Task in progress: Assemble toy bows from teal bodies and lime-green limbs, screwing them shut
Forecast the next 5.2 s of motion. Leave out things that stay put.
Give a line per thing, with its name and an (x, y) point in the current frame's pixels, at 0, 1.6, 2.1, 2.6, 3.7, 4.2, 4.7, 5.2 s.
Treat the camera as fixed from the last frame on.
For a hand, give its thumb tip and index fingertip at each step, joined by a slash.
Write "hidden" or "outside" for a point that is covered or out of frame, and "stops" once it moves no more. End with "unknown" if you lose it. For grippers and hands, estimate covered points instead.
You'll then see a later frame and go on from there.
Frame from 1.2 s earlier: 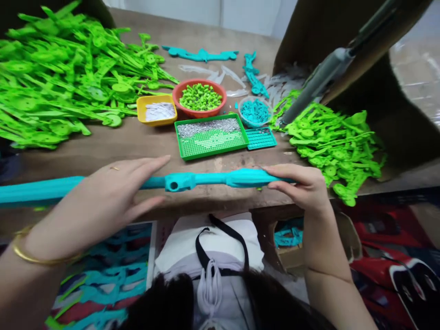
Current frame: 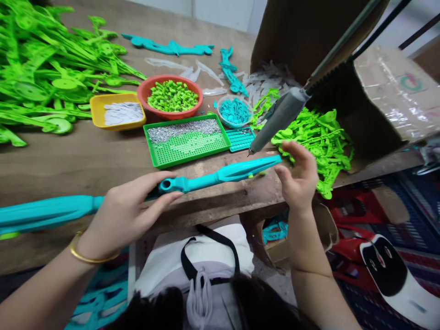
teal toy bow with lime-green limbs: (172, 185) (208, 178) (201, 190) (221, 186) (184, 203) (190, 190) (194, 193) (211, 186)
left hand: (179, 195)/(175, 177) (94, 192)/(66, 171) (88, 221)/(68, 204) (128, 223)/(121, 223) (80, 245)/(73, 204) (133, 213)/(138, 199) (138, 215)/(148, 199) (121, 216)/(118, 201)

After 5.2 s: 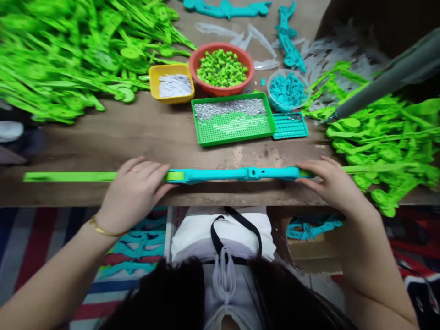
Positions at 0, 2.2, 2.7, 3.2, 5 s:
teal toy bow with lime-green limbs: (252, 173) (192, 157) (182, 156) (183, 159) (68, 188)
left hand: (172, 184)/(169, 170) (274, 187)/(276, 166) (280, 179)/(279, 170) (269, 182)/(271, 161) (72, 192)/(55, 184)
right hand: (297, 179)/(295, 167) (294, 175)/(291, 178) (286, 183)/(294, 168) (285, 179)/(291, 174) (167, 94)/(171, 94)

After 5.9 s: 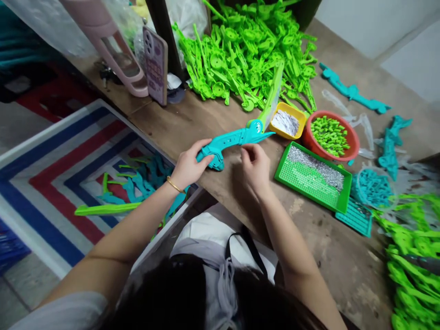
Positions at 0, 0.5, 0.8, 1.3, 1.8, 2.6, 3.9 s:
teal toy bow with lime-green limbs: (210, 155) (195, 151) (200, 148) (209, 151) (213, 161) (218, 180) hidden
left hand: (211, 156)/(210, 140) (197, 155)/(191, 137) (201, 154)/(196, 136) (211, 156)/(207, 137) (214, 166)/(213, 145) (220, 186)/(220, 164) unknown

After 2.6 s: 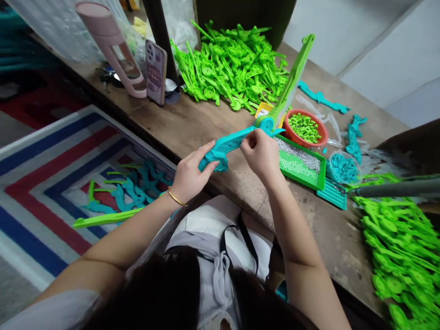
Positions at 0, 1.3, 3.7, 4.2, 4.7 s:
teal bow body half-shell: hidden hidden (296, 317) outside outside

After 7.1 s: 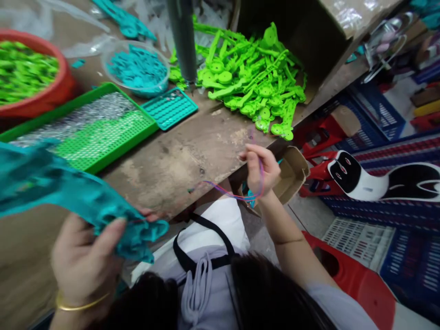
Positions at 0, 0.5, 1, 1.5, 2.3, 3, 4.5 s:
teal bow body half-shell: (34, 174) outside (14, 125) (23, 127) (31, 126) (27, 128) (29, 132)
thin red and blue wire with LEDs: (241, 196) (99, 152) (99, 152) (99, 152) (99, 152) (99, 152) (109, 157)
left hand: (133, 212)/(127, 211) (102, 163)/(100, 155) (106, 166)/(108, 159) (114, 169)/(108, 156) (121, 167)/(115, 161) (118, 167)/(111, 158) (117, 176)/(106, 166)
right hand: (247, 156)/(241, 148) (167, 97)/(168, 97) (176, 110)/(178, 112) (104, 168)/(103, 165) (167, 104)/(165, 105) (134, 139)/(131, 136) (101, 168)/(106, 156)

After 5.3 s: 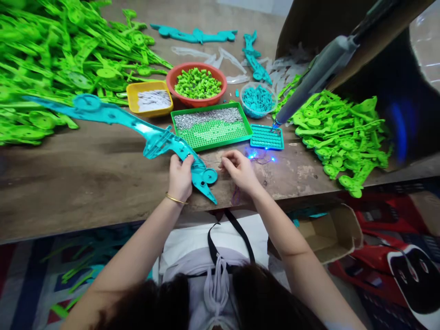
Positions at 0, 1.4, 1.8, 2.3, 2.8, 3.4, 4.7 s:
teal bow body half-shell: hidden (163, 165) (165, 166) (147, 171) (194, 176) (194, 176) (214, 178)
thin red and blue wire with LEDs: (246, 170) (239, 176) (244, 178) (235, 192) (269, 138) (240, 164) (239, 159)
right hand: (222, 159)/(222, 160) (228, 173)/(222, 169) (230, 178)/(224, 173) (251, 167)/(247, 160) (311, 132)/(305, 121) (265, 151)/(270, 145) (234, 174)/(235, 178)

